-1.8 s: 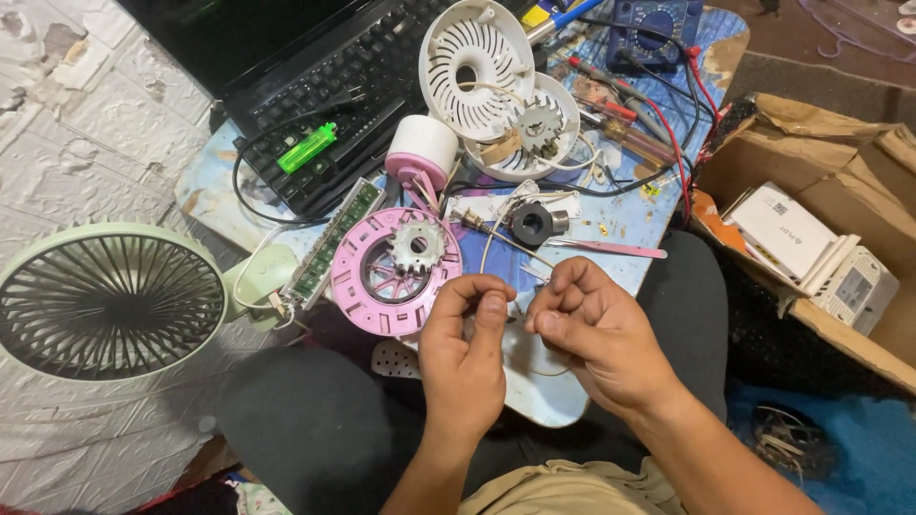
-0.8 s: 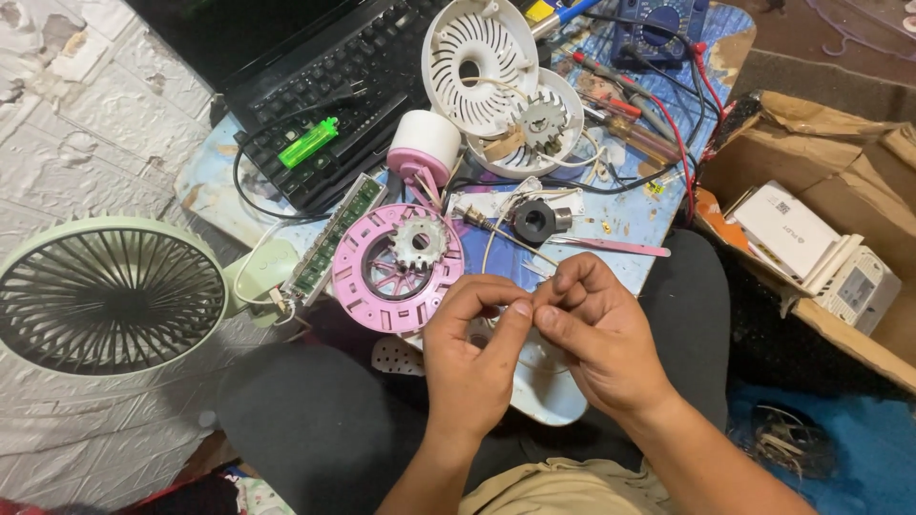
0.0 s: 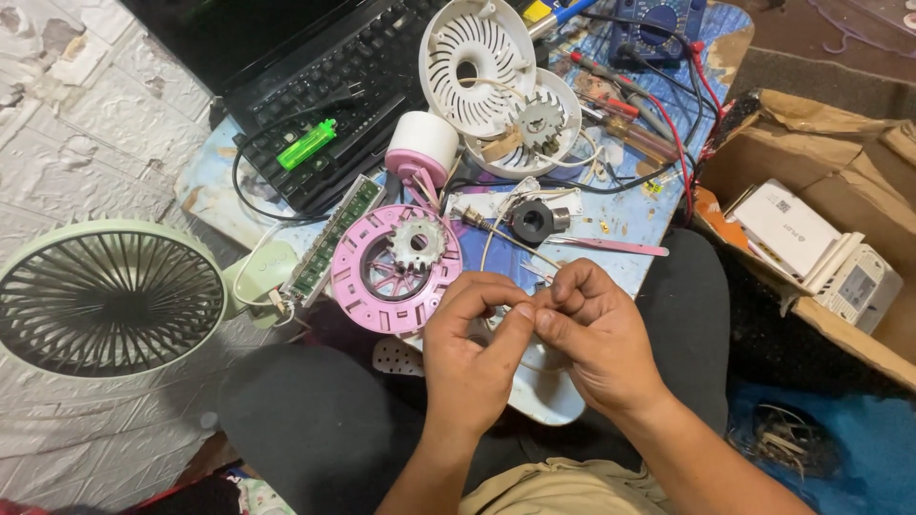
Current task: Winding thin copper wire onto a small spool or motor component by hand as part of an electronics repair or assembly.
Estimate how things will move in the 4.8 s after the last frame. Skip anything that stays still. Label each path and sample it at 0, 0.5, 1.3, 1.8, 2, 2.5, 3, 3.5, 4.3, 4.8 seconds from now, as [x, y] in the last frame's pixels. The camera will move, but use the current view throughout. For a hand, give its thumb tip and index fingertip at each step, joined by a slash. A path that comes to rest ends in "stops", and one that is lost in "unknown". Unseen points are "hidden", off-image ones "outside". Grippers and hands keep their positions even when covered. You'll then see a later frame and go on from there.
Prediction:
pink-handled tweezers: [611, 245] [611, 245] [611, 245] [575, 243] [578, 247] [561, 291] [550, 297] stops
left hand: [527, 307]/[529, 307] [522, 317]/[532, 320] [520, 318]/[533, 323] [516, 308]/[528, 310] [518, 302]/[529, 300] [532, 307]/[540, 307] [535, 317]/[544, 316] [535, 319]/[544, 316] [509, 303]/[518, 308] [510, 315]/[521, 318]
right hand: [539, 314]/[561, 299] [552, 310]/[548, 301] [589, 266]/[573, 262] [583, 247]/[586, 237] [582, 250]/[584, 240] [558, 279]/[553, 288] [557, 279]/[552, 294] [561, 276]/[554, 299] [573, 288]/[557, 293] [585, 308]/[567, 295]

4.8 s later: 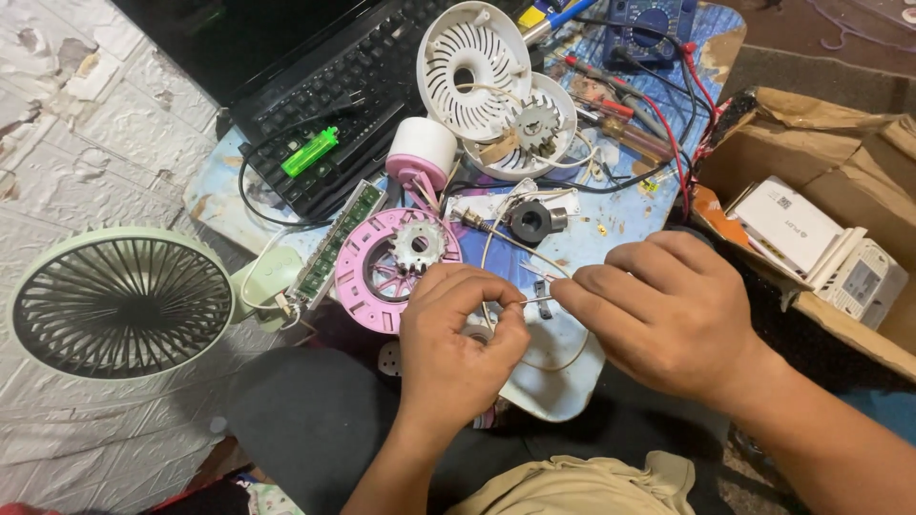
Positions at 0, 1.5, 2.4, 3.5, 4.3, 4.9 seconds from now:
pink-handled tweezers: [545, 299] [542, 324] [545, 318] [547, 316] [555, 265] [597, 247]
left hand: [506, 312]/[517, 314] [516, 336]/[521, 335] [519, 324]/[522, 325] [523, 320]/[526, 322] [499, 318]/[507, 320] [513, 293]/[520, 289]
right hand: [577, 303]/[561, 290] [585, 325]/[557, 310] [574, 327]/[553, 307] [581, 326]/[557, 306] [569, 268]/[567, 254] [564, 283]/[543, 238]

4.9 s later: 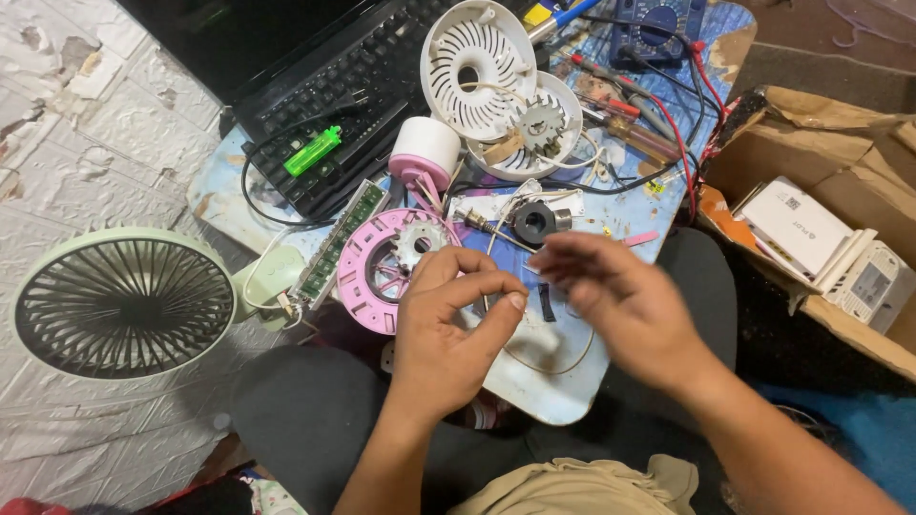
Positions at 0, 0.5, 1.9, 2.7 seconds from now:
small white spool of copper wire: [481, 350] [481, 350] [462, 349] [489, 360]
left hand: [516, 297]/[523, 293] [458, 337]/[454, 295] [495, 368]/[450, 332] [517, 381]/[487, 323]
right hand: [567, 287]/[546, 241] [529, 312]/[514, 319] [595, 409]/[609, 392] [632, 397]/[556, 323]

